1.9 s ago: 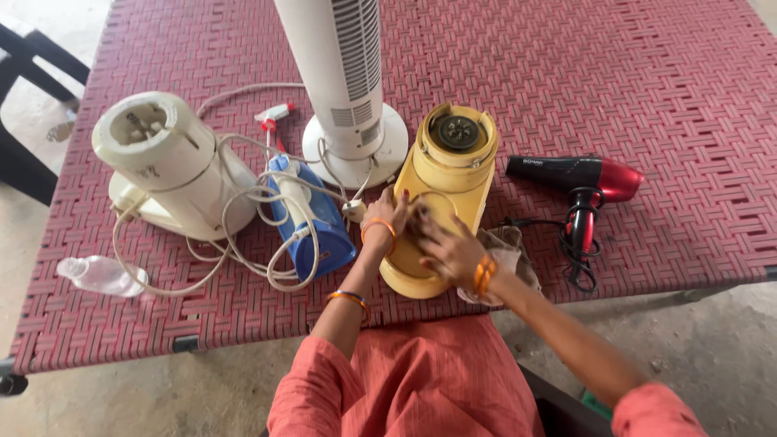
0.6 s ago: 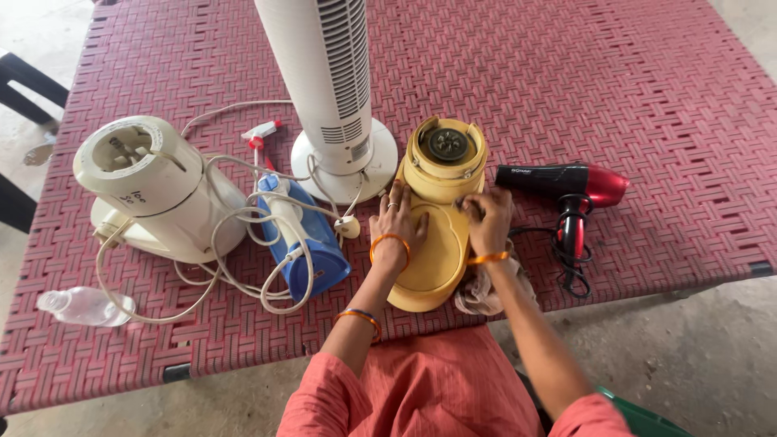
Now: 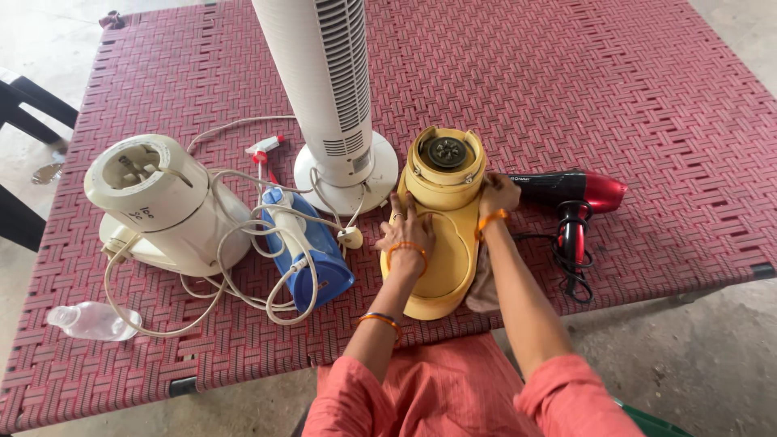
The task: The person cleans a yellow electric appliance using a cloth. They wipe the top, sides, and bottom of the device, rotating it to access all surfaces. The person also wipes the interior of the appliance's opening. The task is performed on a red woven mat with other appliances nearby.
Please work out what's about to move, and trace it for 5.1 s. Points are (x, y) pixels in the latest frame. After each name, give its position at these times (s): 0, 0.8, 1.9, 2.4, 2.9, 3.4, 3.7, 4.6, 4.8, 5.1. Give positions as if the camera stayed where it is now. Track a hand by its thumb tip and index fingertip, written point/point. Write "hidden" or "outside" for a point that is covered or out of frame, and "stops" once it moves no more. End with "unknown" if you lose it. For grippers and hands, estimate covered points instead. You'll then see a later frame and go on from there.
pinkish-brown cloth: (483, 282) (495, 279) (490, 244) (495, 253) (490, 244) (500, 270) (505, 283) (506, 278) (519, 259) (515, 272)
left hand: (427, 217)/(407, 195) (432, 216)/(411, 194) (383, 212)/(369, 207) (377, 207)/(372, 210) (351, 208)/(372, 209) (386, 197)/(391, 199) (400, 206)/(392, 207) (410, 214)/(390, 205) (411, 211)/(393, 203) (410, 213)/(392, 209)
right hand: (486, 173)/(490, 167) (491, 177)/(490, 172) (391, 217)/(396, 187) (436, 275)/(418, 261) (394, 218)/(393, 192) (449, 321)/(425, 303) (446, 260)/(426, 231) (458, 236)/(443, 217) (461, 258)/(458, 227) (464, 261)/(471, 229)

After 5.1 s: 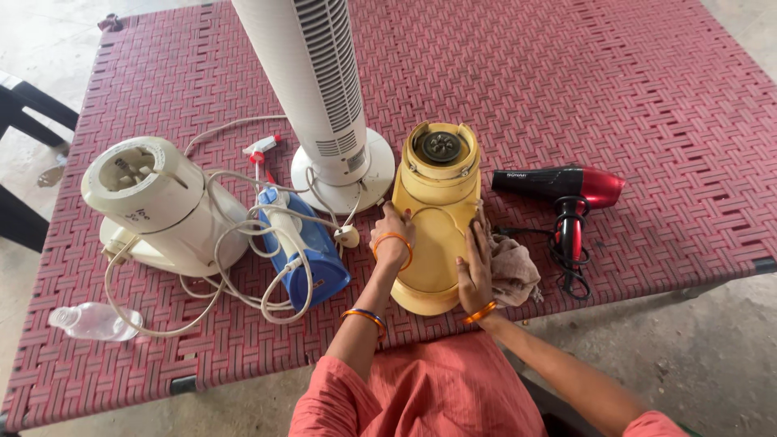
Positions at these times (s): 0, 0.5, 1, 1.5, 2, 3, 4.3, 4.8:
yellow mixer base: (435, 217) (449, 195) (435, 212) stops
pinkish-brown cloth: (511, 269) (501, 291) (512, 269) (497, 273) (512, 263) (501, 261) (499, 269) (484, 291)
left hand: (408, 211)/(390, 208) (450, 189)/(424, 181) (432, 225)/(408, 191) (433, 222)/(404, 190) (434, 220)/(405, 190) (391, 219)/(388, 195) (389, 209)/(385, 207) (393, 216)/(386, 208)
right hand: (461, 259)/(468, 227) (499, 194)/(498, 180) (461, 246)/(480, 218) (475, 163)/(470, 153) (456, 240)/(477, 217) (437, 295)/(420, 280) (429, 263)/(425, 240) (455, 224)/(449, 218)

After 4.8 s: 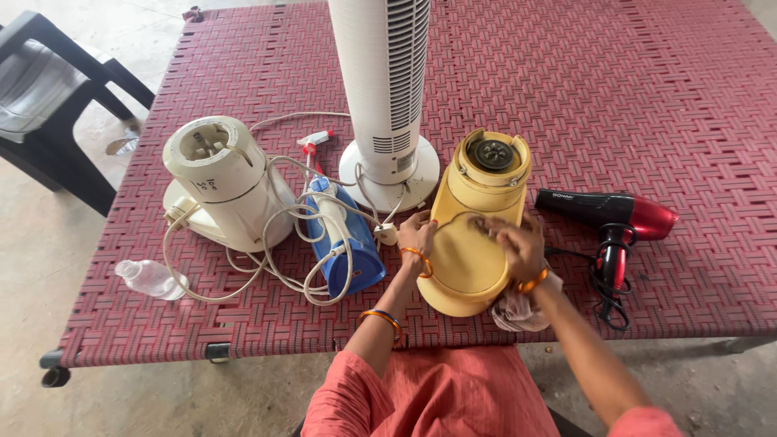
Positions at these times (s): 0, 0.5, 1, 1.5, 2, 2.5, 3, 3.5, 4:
yellow mixer base: (477, 222) (475, 222) (477, 220) (487, 214) (506, 202) (496, 198) stops
pinkish-brown cloth: (520, 305) (541, 292) (540, 293) (519, 306) (522, 286) (505, 299) (514, 269) (514, 259) (519, 265)
left hand: (433, 221)/(426, 212) (431, 221)/(427, 214) (439, 228)/(430, 223) (465, 225)/(448, 213) (504, 200)/(504, 174) (479, 228)/(482, 193) (487, 233)/(484, 203) (479, 239)/(449, 175) (484, 246)/(445, 179)
right hand: (497, 234)/(491, 227) (484, 265)/(476, 261) (491, 243)/(486, 237) (522, 225)/(516, 218) (510, 238)/(506, 232) (523, 242)/(512, 237) (489, 182)/(489, 169) (499, 162)/(504, 143) (489, 163)/(489, 141)

